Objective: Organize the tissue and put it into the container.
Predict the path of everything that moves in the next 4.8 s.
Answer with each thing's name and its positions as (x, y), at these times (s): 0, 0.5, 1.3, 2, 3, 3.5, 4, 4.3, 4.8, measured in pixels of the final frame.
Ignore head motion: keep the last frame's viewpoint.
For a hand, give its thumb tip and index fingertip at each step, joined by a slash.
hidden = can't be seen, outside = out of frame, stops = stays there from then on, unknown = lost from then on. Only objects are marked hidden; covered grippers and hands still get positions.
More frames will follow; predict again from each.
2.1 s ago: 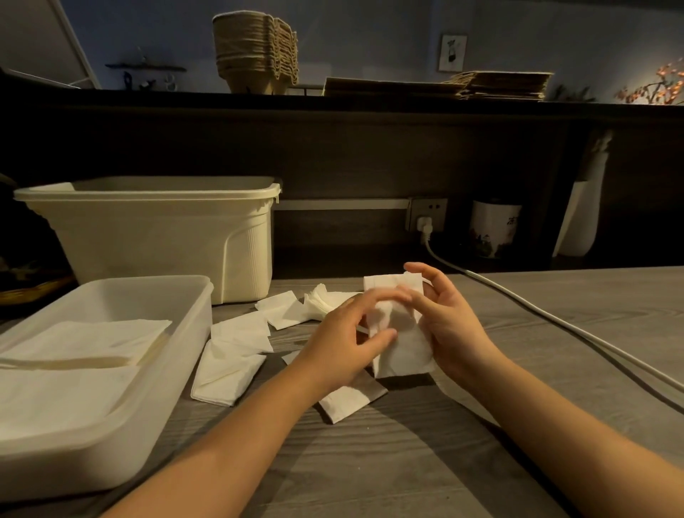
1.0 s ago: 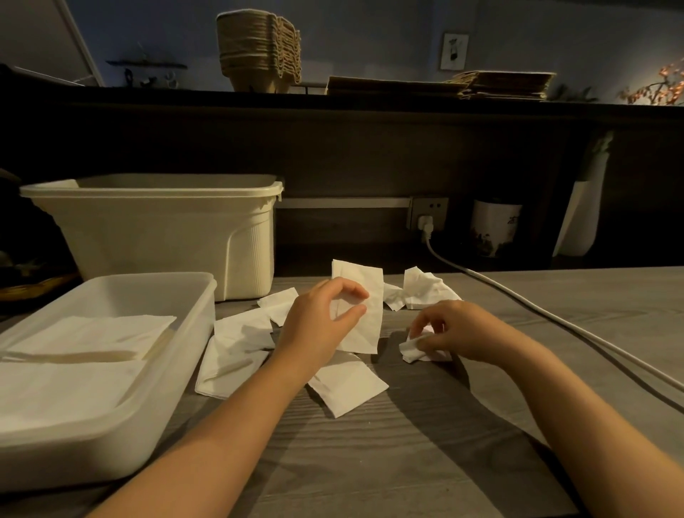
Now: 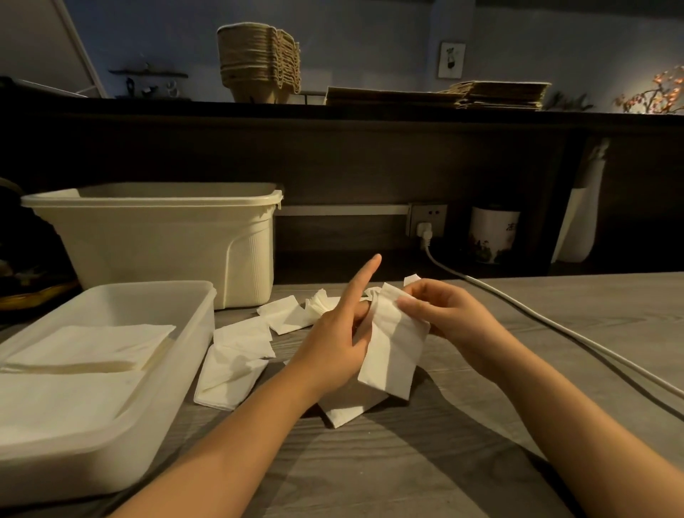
stack of folded white tissues: (366, 315) (389, 349) (325, 330) (342, 339) (345, 338) (351, 327) (346, 342) (352, 350) (356, 357)
crumpled white tissue: hidden hidden (399, 320) (385, 318) (391, 329) (391, 346) (385, 323) (391, 334) (389, 338)
left hand: (393, 323)/(377, 251) (399, 311)/(390, 264) (316, 294)/(335, 296) (356, 293)/(359, 295) (327, 272)/(359, 295) (369, 304)/(371, 317) (348, 281)/(353, 311) (351, 289)/(360, 313) (362, 300)/(369, 314)
right hand: (394, 298)/(392, 302) (389, 299)/(391, 290) (388, 326)/(394, 337) (379, 314)/(379, 289) (389, 306)/(374, 299) (386, 300)/(376, 301) (383, 301)/(381, 305) (390, 306)/(387, 314) (382, 311)/(376, 309)

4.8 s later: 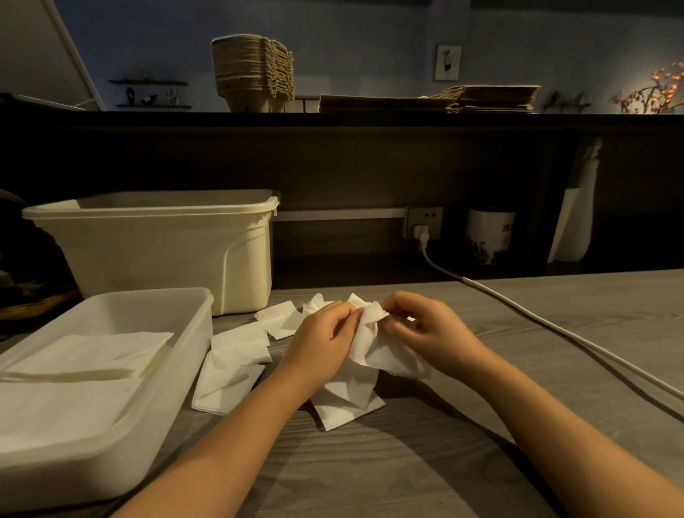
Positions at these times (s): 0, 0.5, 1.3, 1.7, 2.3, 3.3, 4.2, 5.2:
stack of folded white tissues: (352, 361) (351, 359) (348, 342) (353, 341) (351, 350) (335, 329) (333, 331) (351, 323)
crumpled white tissue: (383, 342) (391, 348) (391, 347) (397, 349) (388, 343) (367, 326) (367, 327) (353, 319)
left hand: (357, 304)/(365, 318) (360, 305)/(366, 323) (365, 308)/(363, 314) (369, 303)/(365, 313) (362, 303)/(369, 319) (337, 287)/(341, 298) (332, 289)/(337, 300) (330, 290)/(344, 286)
right hand: (377, 315)/(371, 313) (362, 314)/(366, 312) (366, 320)/(368, 320) (374, 305)/(372, 317) (379, 310)/(368, 313) (380, 322)/(382, 310) (383, 319)/(383, 312) (357, 356)/(348, 338)

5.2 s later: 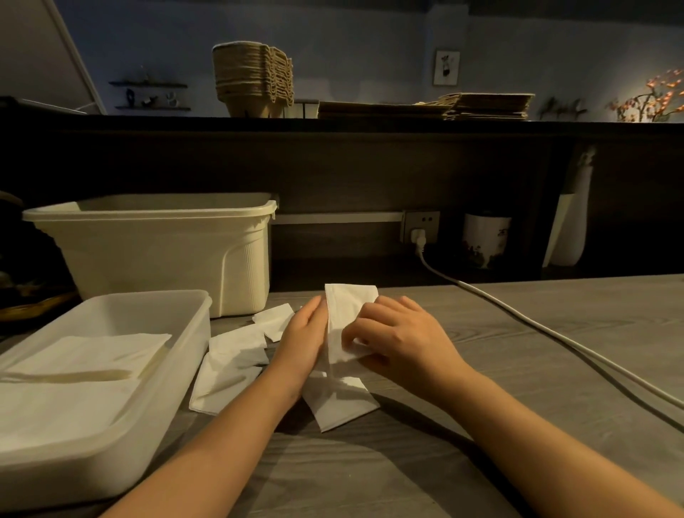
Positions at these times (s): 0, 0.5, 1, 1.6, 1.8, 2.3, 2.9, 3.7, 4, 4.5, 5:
stack of folded white tissues: (348, 326) (352, 326) (365, 317) (368, 339) (368, 334) (371, 346) (370, 346) (340, 316) (311, 318) (314, 320) (326, 327)
small crumpled white tissue: hidden hidden hidden hidden hidden hidden (393, 315) (393, 315) (385, 326) (400, 358) (393, 306)
left hand: (328, 294)/(342, 290) (337, 296)/(331, 260) (337, 292)/(326, 266) (351, 297)/(362, 295) (375, 335)/(361, 289) (368, 336)/(370, 313) (361, 337)/(360, 315) (325, 299)/(298, 268) (289, 297)/(298, 271) (302, 297)/(292, 268) (315, 302)/(334, 304)
right hand: (354, 359)/(345, 341) (353, 319)/(369, 308) (371, 325)/(367, 311) (374, 326)/(365, 306) (386, 317)/(372, 307) (375, 341)/(366, 312) (385, 335)/(377, 321) (367, 315)/(361, 324) (374, 340)/(379, 305) (404, 348)/(404, 326) (411, 288)/(403, 280)

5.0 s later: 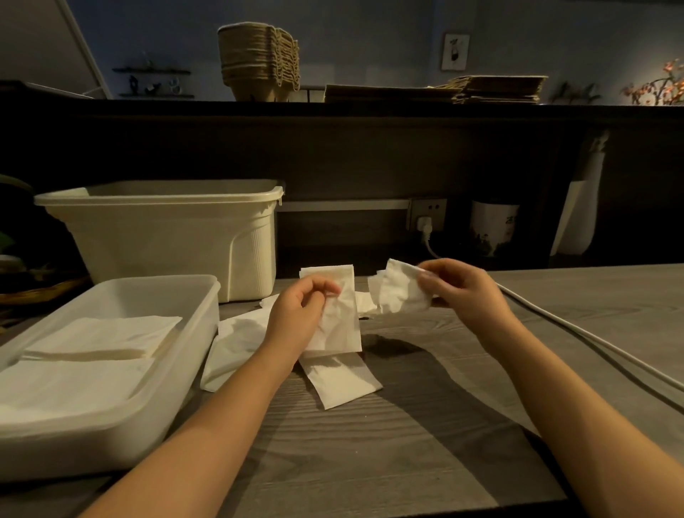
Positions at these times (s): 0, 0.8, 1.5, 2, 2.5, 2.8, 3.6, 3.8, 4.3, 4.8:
stack of folded white tissues: (332, 311) (378, 319) (389, 326) (371, 319) (303, 284) (303, 285) (288, 277) (295, 278) (326, 291) (331, 295)
small crumpled white tissue: (400, 288) (383, 321) (390, 323) hidden hidden hidden hidden hidden hidden hidden
rumpled white tissue: (364, 303) (364, 303) (364, 303) (364, 303) (364, 303) (351, 304) (372, 333) (377, 333) (349, 288) hidden
left hand: (322, 287)/(340, 288) (378, 317)/(380, 278) (357, 275)/(366, 257) (364, 290)/(380, 279) (307, 278)/(289, 249) (290, 268)/(283, 250) (279, 259)/(277, 243) (286, 259)/(284, 244) (315, 264)/(309, 241) (323, 271)/(311, 242)
right hand: (417, 273)/(409, 265) (386, 284)/(382, 282) (389, 279)/(391, 263) (369, 302)/(378, 269) (378, 314)/(373, 297) (361, 305)/(355, 292) (354, 330)/(362, 313) (360, 330)/(361, 306) (352, 253)/(345, 238) (330, 265)/(344, 236)

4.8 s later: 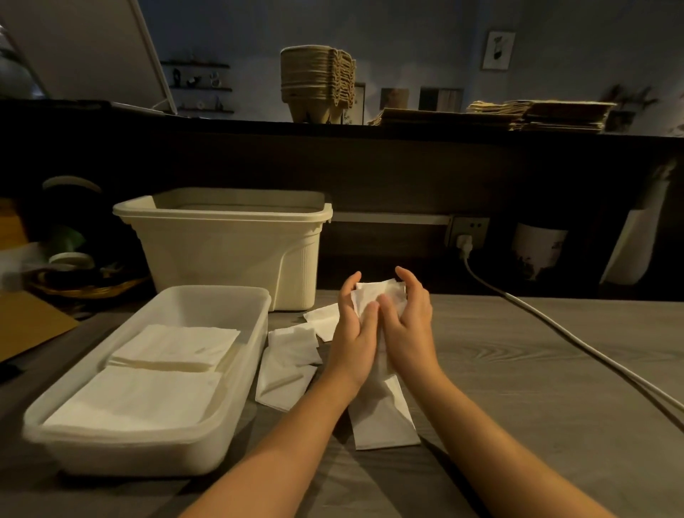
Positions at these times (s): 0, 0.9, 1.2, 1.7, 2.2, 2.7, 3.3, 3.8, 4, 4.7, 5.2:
stack of folded white tissues: (379, 320) (423, 315) (436, 303) (413, 314) (405, 314) (407, 322) (390, 327) (374, 309) (362, 304) (369, 336) (379, 334)
small folded white tissue: (323, 320) (342, 330) (354, 303) (347, 300) (361, 307) (364, 325) hidden hidden hidden hidden hidden
left hand: (374, 298)/(363, 266) (335, 329)/(332, 317) (341, 301)/(343, 299) (355, 301)/(348, 302) (361, 292)/(366, 291) (360, 293)/(362, 290) (366, 289)/(384, 293) (360, 296)/(359, 278) (348, 295)/(348, 282) (342, 293)/(332, 286) (350, 294)/(341, 285)
right hand: (380, 291)/(395, 262) (420, 290)/(422, 291) (432, 281)/(426, 285) (410, 293)/(393, 294) (402, 293)/(395, 294) (400, 298)/(386, 301) (387, 298)/(388, 288) (368, 318)/(374, 301) (369, 327)/(366, 317) (371, 352)/(375, 304) (387, 327)/(390, 315)

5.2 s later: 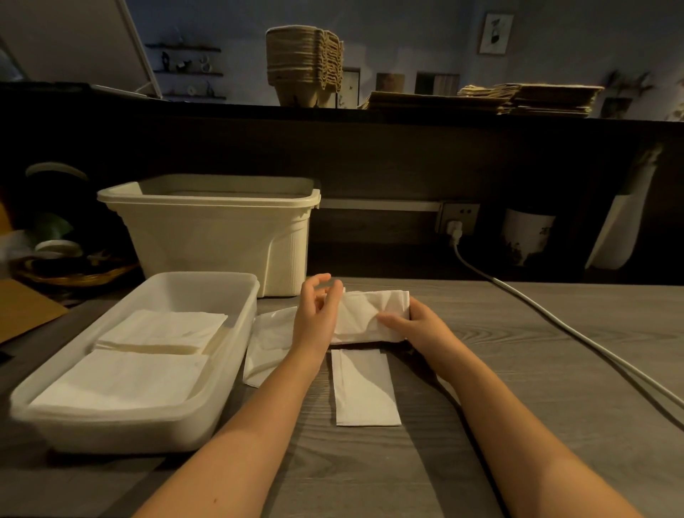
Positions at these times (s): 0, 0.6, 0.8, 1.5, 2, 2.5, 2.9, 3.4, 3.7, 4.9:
stack of folded white tissues: (367, 317) (371, 317) (371, 318) (376, 323) (376, 319) (374, 326) (376, 321) (354, 308) (349, 317) (354, 329)
flat folded white tissue: (364, 388) (364, 388) (364, 388) (364, 388) (364, 388) (364, 388) (364, 388) (364, 388) (364, 388) (421, 259)
left hand: (338, 279)/(330, 270) (377, 323)/(339, 258) (368, 322)/(349, 268) (370, 320)/(363, 277) (362, 319)/(355, 276) (370, 325)/(351, 269) (360, 321)/(357, 303) (341, 276)/(346, 292) (338, 290)/(329, 297) (354, 304)/(341, 296)
right hand: (374, 311)/(378, 299) (382, 318)/(378, 300) (385, 317)/(384, 295) (380, 323)/(379, 271) (390, 320)/(387, 287) (379, 326)/(375, 291) (385, 320)/(385, 308) (355, 317)/(360, 314) (347, 322)/(346, 321) (440, 252)/(446, 246)

